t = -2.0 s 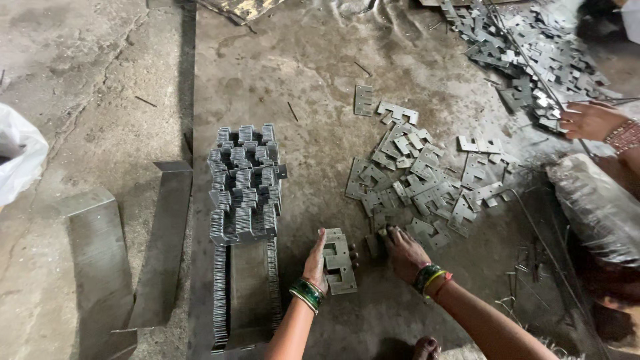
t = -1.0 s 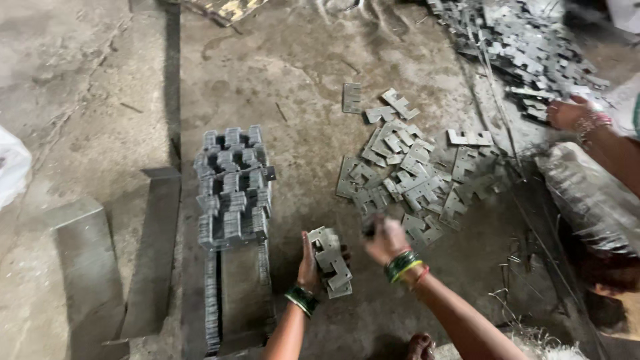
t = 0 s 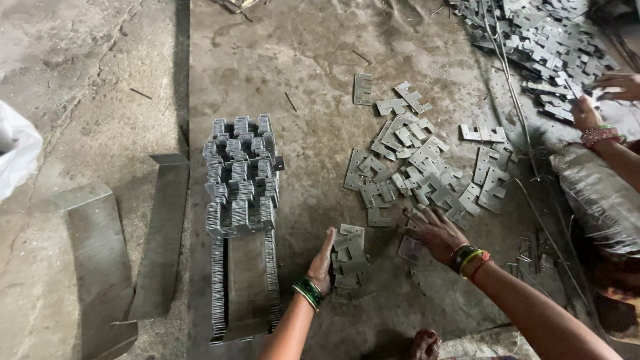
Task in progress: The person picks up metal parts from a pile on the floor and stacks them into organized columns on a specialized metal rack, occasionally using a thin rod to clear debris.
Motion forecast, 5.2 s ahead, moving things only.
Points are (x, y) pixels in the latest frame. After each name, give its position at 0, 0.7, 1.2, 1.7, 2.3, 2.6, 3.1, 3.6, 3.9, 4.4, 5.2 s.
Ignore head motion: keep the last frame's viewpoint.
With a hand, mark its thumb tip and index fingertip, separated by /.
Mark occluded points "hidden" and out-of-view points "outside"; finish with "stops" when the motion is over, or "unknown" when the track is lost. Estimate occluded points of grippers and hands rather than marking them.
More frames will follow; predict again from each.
stack of E-shaped metal plates: (348, 262) (341, 253) (336, 250) (334, 250) (338, 255) (340, 251) (331, 250) (336, 248) (334, 252) (337, 251) (346, 257)
left hand: (329, 231)/(348, 232) (338, 238)/(342, 239) (330, 226)/(338, 227) (324, 226)/(331, 216) (330, 227)/(337, 227) (338, 235)/(345, 233) (322, 224)/(333, 221) (307, 223)/(319, 219) (298, 227)/(324, 221) (307, 224)/(331, 220) (328, 231)/(351, 236)
right hand: (424, 242)/(400, 227) (400, 220)/(391, 197) (409, 205)/(392, 174) (407, 227)/(398, 211) (390, 238)/(387, 220) (367, 228)/(368, 212) (363, 228)/(366, 209) (375, 223)/(384, 203) (356, 225)/(356, 209) (385, 233)/(374, 213) (414, 261)/(410, 245)

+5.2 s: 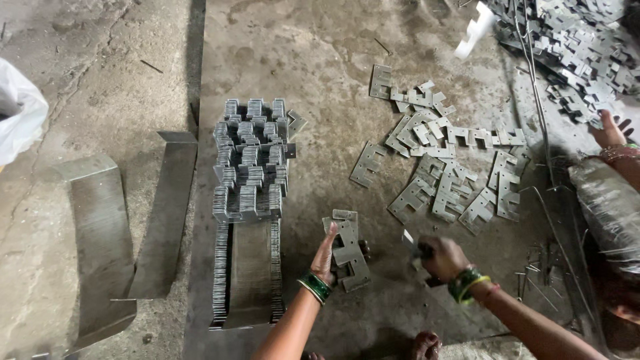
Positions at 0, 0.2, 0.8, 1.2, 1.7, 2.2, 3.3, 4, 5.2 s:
left hand: (332, 224)/(354, 231) (335, 226)/(355, 230) (328, 220)/(351, 229) (329, 222)/(345, 223) (335, 227)/(346, 230) (329, 221)/(346, 224) (333, 223)/(359, 227) (322, 217)/(354, 228) (343, 232)/(368, 241)
right hand: (416, 261)/(413, 245) (410, 239)/(407, 212) (432, 214)/(433, 201) (415, 240)/(395, 228) (410, 252)/(388, 241) (399, 225)/(379, 206) (408, 251)/(405, 227) outside/(360, 327) (411, 237)/(395, 211)

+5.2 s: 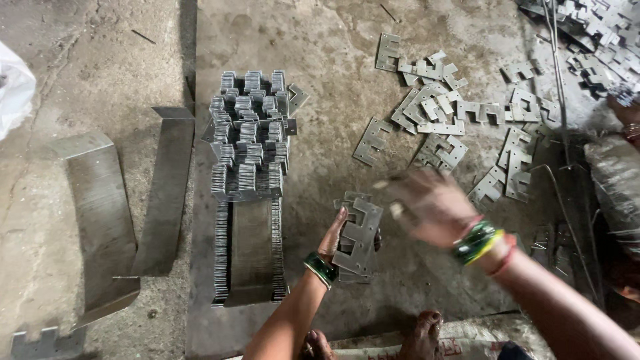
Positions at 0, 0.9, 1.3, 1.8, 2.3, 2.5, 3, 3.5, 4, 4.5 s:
stack of E-shaped metal plates: (357, 236) (358, 235) (358, 237) (374, 252) (346, 237) (348, 241) (346, 244) (337, 246) (250, 228) (247, 230)
left hand: (343, 209)/(368, 218) (356, 219)/(370, 223) (362, 226)/(366, 225) (359, 276)/(360, 241) (319, 202)/(316, 203) (305, 204)/(323, 197) (328, 251)/(310, 231) (257, 294)/(259, 296) (254, 301)/(250, 287) (221, 214)/(210, 220)
right hand: (411, 214)/(395, 187) (472, 228)/(474, 210) (405, 226)/(409, 197) (372, 266)/(375, 223) (359, 259)/(370, 216) (360, 259)/(372, 211) (358, 263)/(359, 228) (328, 262)/(342, 226) (263, 246)/(257, 207) (257, 253)/(250, 207)

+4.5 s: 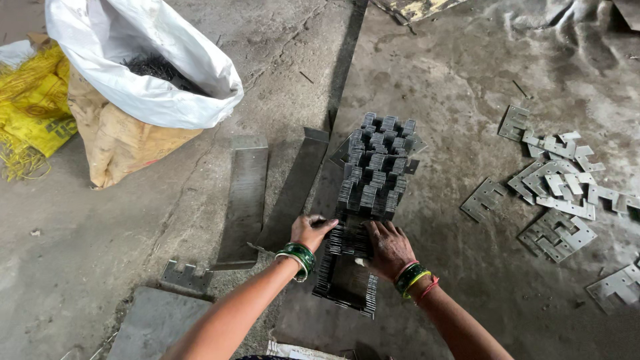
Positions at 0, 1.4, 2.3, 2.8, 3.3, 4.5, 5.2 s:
stack of E-shaped metal plates: (354, 240) (361, 247) (365, 228) (364, 221) (365, 213) (370, 204) (370, 204)
single E-shaped metal plate: hidden (361, 227) (346, 211) (166, 14) hidden (177, 81) (177, 81)
left hand: (336, 220)/(322, 224) (354, 225)/(346, 216) (320, 193)/(322, 181) (188, 87)/(169, 87) (329, 167)/(328, 166) (343, 115)/(352, 117) (349, 106)/(362, 111)
right hand: (359, 262)/(365, 221) (359, 262)/(390, 220) (363, 249)/(387, 212) (366, 250)/(391, 212) (361, 237)/(401, 195) (414, 148)/(429, 137) (405, 131)/(421, 121)

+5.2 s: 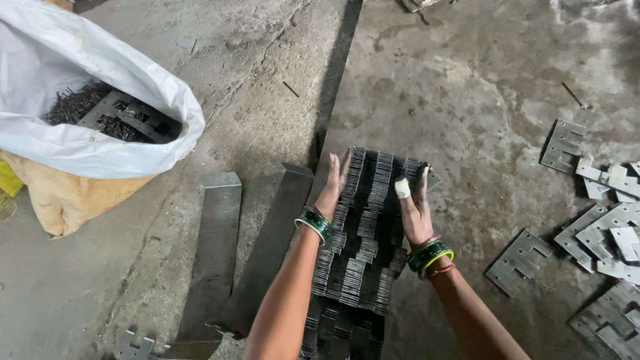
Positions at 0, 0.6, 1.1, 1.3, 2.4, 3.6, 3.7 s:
stack of E-shaped metal plates: (350, 290) (350, 290) (350, 290) (350, 290) (351, 293) (344, 328) (346, 326)
left hand: (323, 151)/(346, 148) (350, 164)/(353, 158) (353, 166)/(356, 159) (345, 168)/(347, 162) (301, 247)/(327, 231) (307, 356)/(293, 295) outside/(300, 296)
right hand: (402, 183)/(425, 163) (395, 191)/(425, 166) (358, 220)/(375, 180) (362, 227)/(380, 186) (384, 287)/(416, 257) (353, 359)/(390, 317) outside/(379, 321)

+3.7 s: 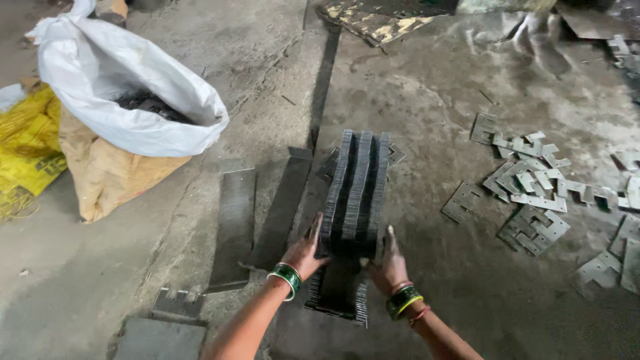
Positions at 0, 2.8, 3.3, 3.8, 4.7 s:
thin hooked metal rod: hidden outside outside outside (580, 187)
right hand: (351, 256)/(373, 222) outside outside outside (593, 251)/(582, 237)

